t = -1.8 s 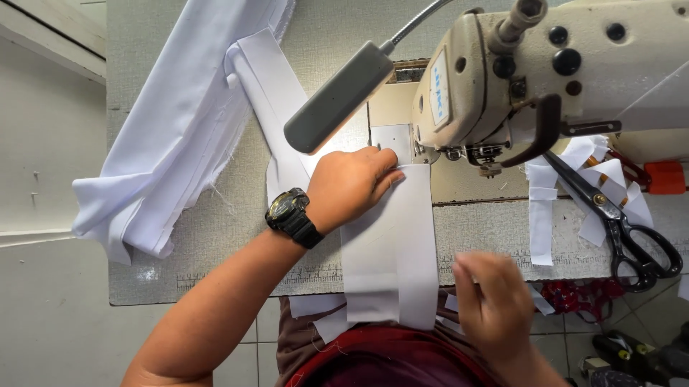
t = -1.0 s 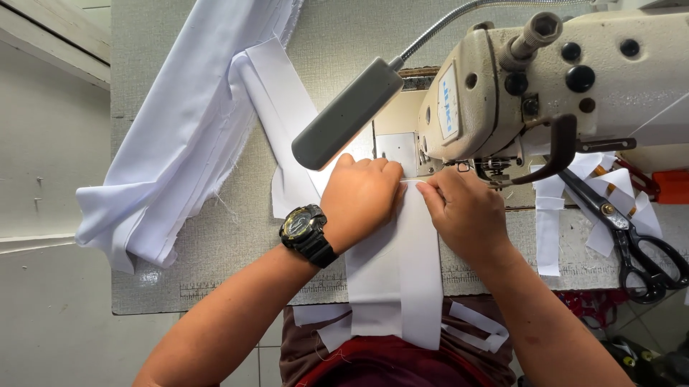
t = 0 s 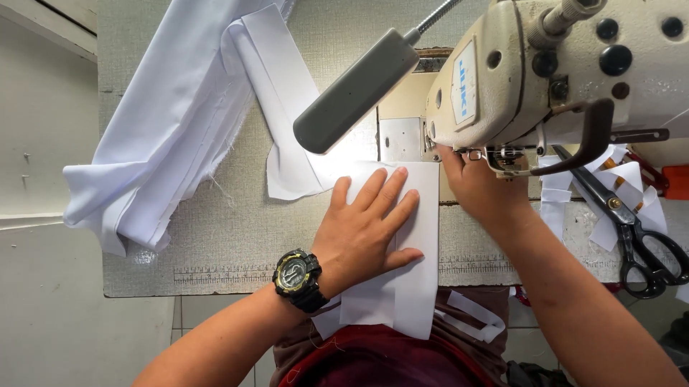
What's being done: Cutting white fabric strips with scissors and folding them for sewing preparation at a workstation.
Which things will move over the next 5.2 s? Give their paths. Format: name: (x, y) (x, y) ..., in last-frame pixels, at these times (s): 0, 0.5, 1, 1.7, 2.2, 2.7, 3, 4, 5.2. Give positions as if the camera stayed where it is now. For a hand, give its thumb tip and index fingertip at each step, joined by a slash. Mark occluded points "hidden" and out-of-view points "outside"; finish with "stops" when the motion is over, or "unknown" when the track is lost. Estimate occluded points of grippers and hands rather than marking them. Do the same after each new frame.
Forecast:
white folded fabric panel: (392, 247) (394, 231) (390, 222) (391, 218) (392, 215) (388, 218) stops
left hand: (422, 253)/(414, 194) (425, 230)/(416, 171) (419, 220)/(412, 164) (420, 215)/(413, 159) (422, 211)/(415, 151) (415, 254)/(414, 159) (420, 262)/(414, 171) (409, 287)/(404, 175) (410, 282)/(403, 170)
right hand: (437, 149)/(453, 147) (432, 168)/(442, 170) (440, 158)/(447, 158) (460, 154)/(463, 151) (482, 145)/(482, 139) (405, 323)/(427, 286) (432, 314)/(438, 313) (432, 307)/(428, 323) unknown

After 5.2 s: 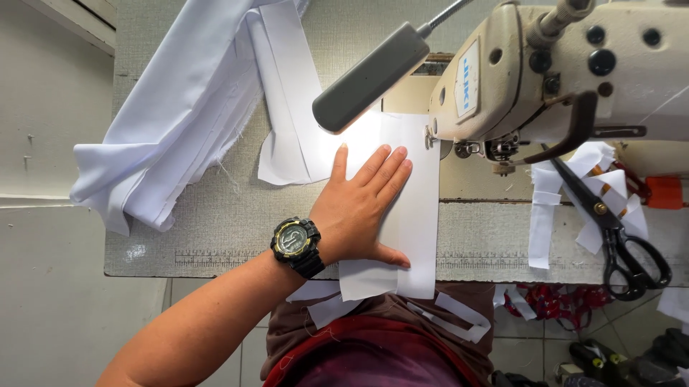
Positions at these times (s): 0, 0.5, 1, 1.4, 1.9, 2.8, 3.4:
white folded fabric panel: (390, 205) (387, 205) (392, 154) (393, 143) (396, 144) (393, 150) (398, 122)
left hand: (409, 269)/(409, 161) (409, 266)/(407, 158) (410, 215)/(405, 115) (411, 207)/(406, 106) (414, 229)/(405, 226) (411, 237)/(407, 148) (412, 210)/(411, 120)

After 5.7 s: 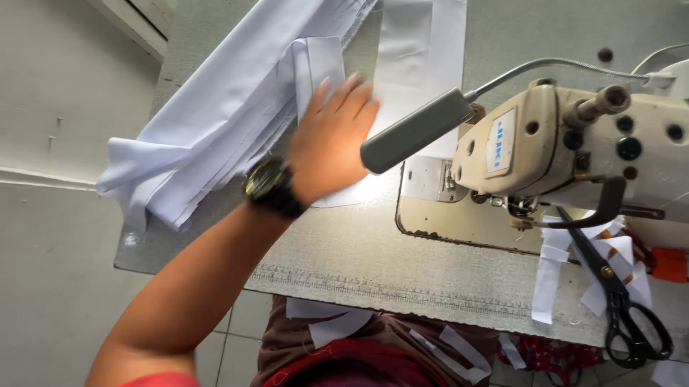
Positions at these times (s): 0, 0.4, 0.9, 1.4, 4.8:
white folded fabric panel: (323, 120) (388, 285) (407, 298) (406, 291) (416, 197)
left hand: (367, 145)/(379, 101) outside/(406, 330) (397, 221)/(387, 227) (425, 271)/(430, 233) (437, 202)/(440, 126)
right hand: (606, 357)/(596, 335) (397, 286)/(408, 244) (414, 303)/(434, 259) (419, 290)/(445, 226) unknown

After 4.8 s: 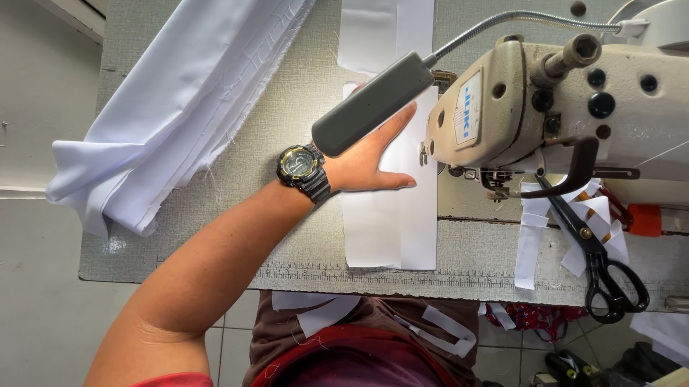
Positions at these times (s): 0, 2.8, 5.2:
white folded fabric panel: (388, 22) (388, 22) (315, 288)
white folded fabric panel: (391, 177) (391, 102) (308, 175)
left hand: (413, 181)/(410, 100) (414, 191)/(416, 99) (345, 282)/(322, 235)

